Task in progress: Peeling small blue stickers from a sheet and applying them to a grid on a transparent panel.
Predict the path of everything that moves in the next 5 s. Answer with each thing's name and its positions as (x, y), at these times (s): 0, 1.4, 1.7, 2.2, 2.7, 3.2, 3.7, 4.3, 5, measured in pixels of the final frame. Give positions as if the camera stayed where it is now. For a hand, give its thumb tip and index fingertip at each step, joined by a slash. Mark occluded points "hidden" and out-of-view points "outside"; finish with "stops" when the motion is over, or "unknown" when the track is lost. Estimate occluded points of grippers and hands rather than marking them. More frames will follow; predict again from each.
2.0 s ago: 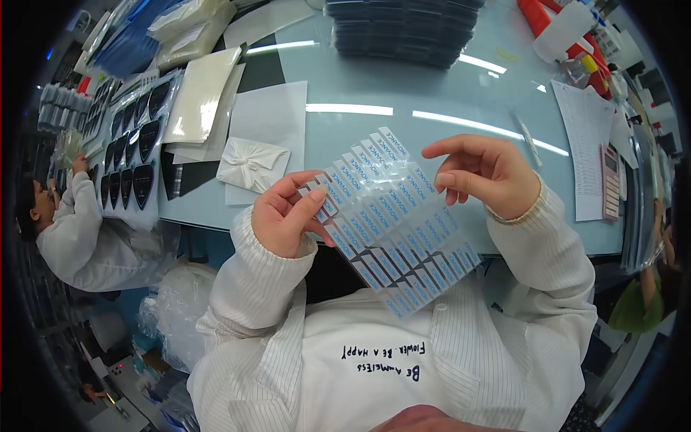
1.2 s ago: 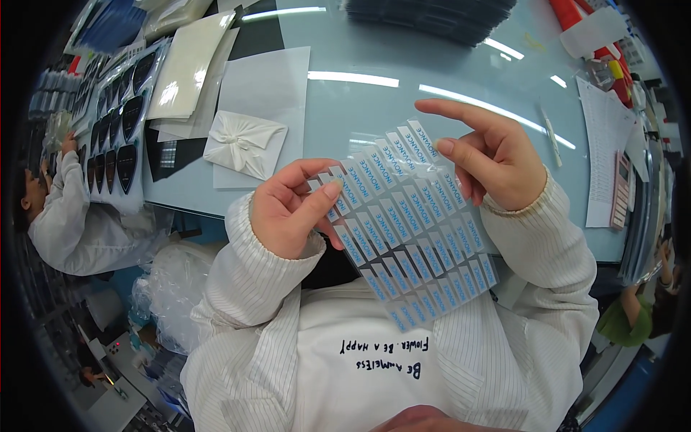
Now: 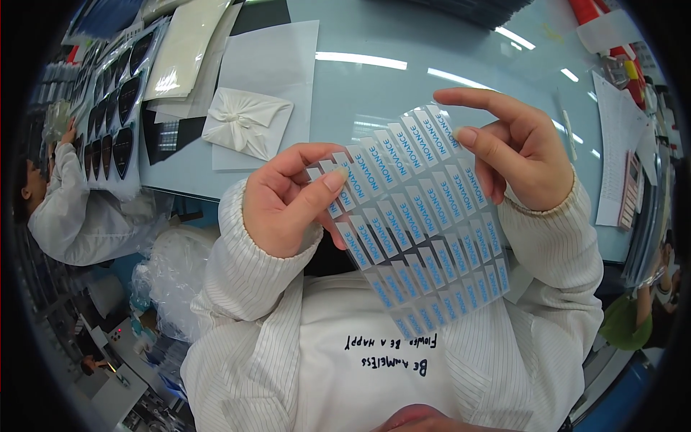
clear sheet of blue INOVANCE labels: (413, 219) (411, 219) (407, 217) (402, 214) (404, 217) (404, 202) (408, 177) (410, 167) (407, 167)
left hand: (332, 175)/(341, 155) (319, 155)/(335, 140) (327, 158)/(340, 142) (333, 177)/(339, 153) (336, 183)/(339, 159) (347, 164)/(345, 137) (411, 228)/(412, 170) (415, 225)/(411, 172) (408, 220)/(412, 164)
right hand: (465, 134)/(440, 100) (442, 119)/(420, 98) (448, 123)/(426, 97) (440, 134)/(428, 82) (437, 134)/(426, 99) (435, 99)/(432, 94) (428, 89)/(427, 82) (436, 134)/(432, 116) (445, 156)/(437, 129)

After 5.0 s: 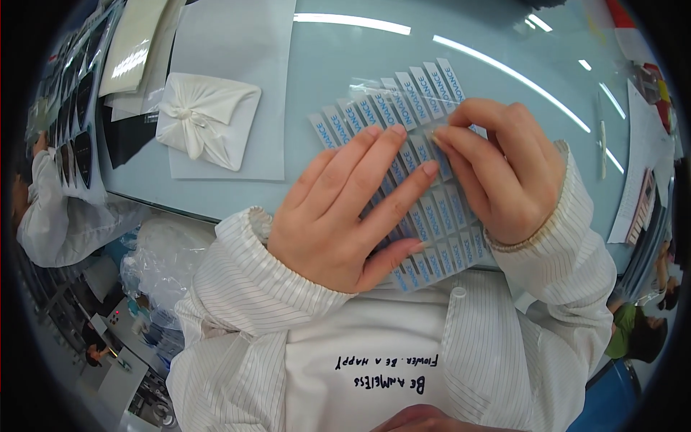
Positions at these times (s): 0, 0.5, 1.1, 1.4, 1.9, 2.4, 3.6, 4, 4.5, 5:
clear sheet of blue INOVANCE labels: (416, 175) (413, 178) (413, 176) (415, 174) (415, 175) (414, 175) (422, 180) (428, 170) (428, 171) (425, 195)
left hand: (412, 239)/(423, 172) (413, 238)/(420, 169) (414, 240)/(420, 170) (414, 240)/(418, 171) (419, 244)/(417, 176) (419, 242)/(417, 174) (415, 250)/(427, 181) (417, 251)/(413, 150) (410, 251)/(423, 153) (376, 245)/(411, 229)
right hand: (466, 164)/(462, 130) (462, 156)/(460, 129) (461, 162)/(459, 133) (461, 158)/(457, 131) (474, 159)/(456, 125) (473, 156)/(465, 122) (482, 174)/(477, 145) (489, 167)/(483, 141) (496, 180)/(491, 166) (493, 199)/(482, 181)

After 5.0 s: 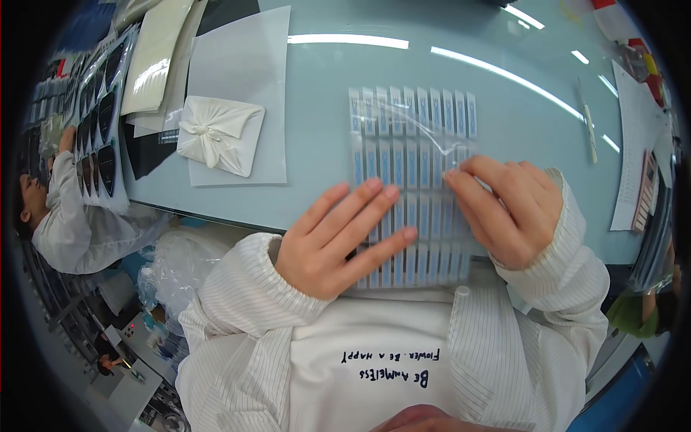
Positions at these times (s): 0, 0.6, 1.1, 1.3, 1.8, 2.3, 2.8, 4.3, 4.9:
clear sheet of blue INOVANCE labels: (413, 191) (400, 205) (397, 211) (399, 208) (396, 210) (396, 209) (397, 208) (402, 212) (403, 211)
left hand: (373, 241)/(404, 224) (355, 254)/(380, 246) (360, 258)/(387, 248) (358, 258)/(388, 248) (355, 259)/(379, 253) (355, 261)/(375, 254) (358, 258)/(384, 250) (355, 257)/(383, 253) (361, 256)/(386, 248)
right hand: (480, 191)/(462, 172) (472, 217)/(449, 190) unknown

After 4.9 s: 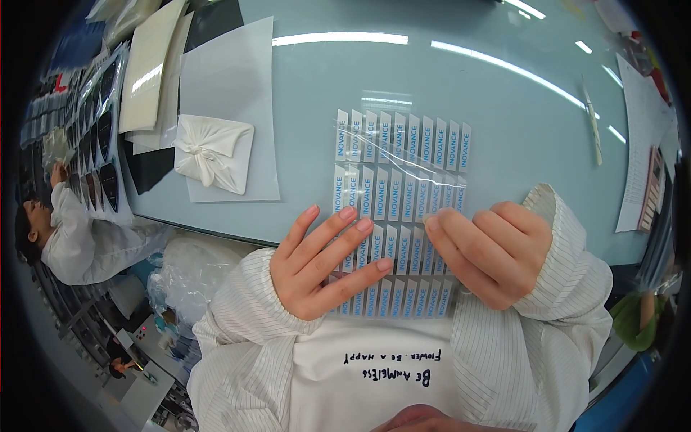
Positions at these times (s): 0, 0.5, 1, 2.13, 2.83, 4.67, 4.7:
clear sheet of blue INOVANCE labels: (398, 221) (398, 217) (406, 201) (399, 200) (421, 195) (609, 122) (604, 117)
left hand: (359, 265)/(382, 258) (355, 262)/(375, 258) (382, 273)/(391, 229) (388, 265)/(399, 217) (387, 246)/(404, 203) (574, 20)/(564, 37) (573, 19)/(562, 36)
right hand: (462, 239)/(447, 228) (464, 233)/(439, 216) (470, 229)/(446, 202) (386, 156)/(360, 74) (406, 109)/(394, 25) (625, 138)/(632, 129) (623, 137)/(631, 128)

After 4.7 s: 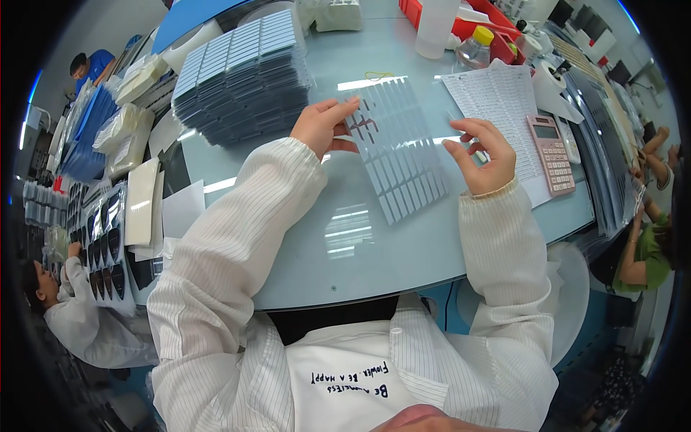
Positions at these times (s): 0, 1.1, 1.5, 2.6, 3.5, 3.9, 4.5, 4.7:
clear sheet of blue INOVANCE labels: (393, 149) (410, 145) (405, 124) stops
clear sheet of pale blue strips: (235, 50) (235, 50) (235, 50) (235, 50) (205, 64) (295, 235) (284, 236) (285, 235)
yellow rubber band: (379, 76) (379, 76) (379, 76) (477, 0) hidden hidden hidden hidden
left hand: (354, 98)/(362, 113) (324, 207)/(327, 191) (277, 279)/(282, 261) (271, 284)/(275, 267) (265, 304)/(265, 287) (244, 286)/(238, 269) (288, 295)/(287, 265) (285, 295)/(287, 265)
right hand: (451, 143)/(454, 129) (402, 174)/(404, 125) (408, 107)/(403, 87) outside (242, 72)/(229, 66) (335, 215)/(314, 228) (314, 265)/(292, 213) (314, 266)/(295, 216)

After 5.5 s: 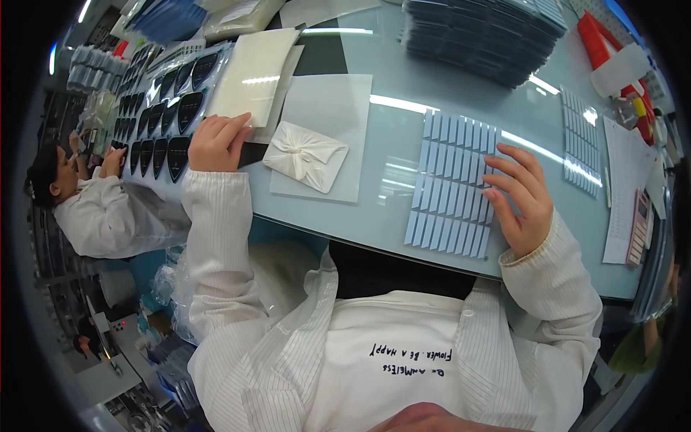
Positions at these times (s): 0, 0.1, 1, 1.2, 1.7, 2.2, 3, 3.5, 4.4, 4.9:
translucent white backing paper: (253, 78) (254, 75) (451, 199) (427, 238) (427, 273) (436, 242) (391, 197) (391, 137) (359, 90) (359, 90)
transparent film with strip pattern: (253, 78) (254, 75) (451, 198) (426, 238) (427, 271) (466, 197) (462, 156) (530, 110) (519, 130) (495, 165)
knotted white cloth pad: (304, 157) (304, 157) (304, 157) (304, 157) (304, 157) (304, 157) (304, 157) (311, 167) (323, 187) (345, 226)
left hand: (246, 127)/(245, 114) (242, 121)/(242, 113) (386, 271)/(386, 248) (377, 188)/(378, 157) (446, 227)/(452, 198) (413, 226)/(417, 205) (395, 181)/(370, 151) (359, 111)/(342, 106) (338, 243)/(330, 189) (322, 223)/(340, 207)
right hand: (492, 190)/(492, 180) (494, 187)/(494, 180) (458, 227)/(446, 212) (449, 262)/(438, 229) (443, 285)/(425, 254) (462, 219)/(458, 209) (487, 198)/(487, 190) (564, 160)/(564, 160) (551, 160)/(549, 159) (523, 188)/(525, 191)

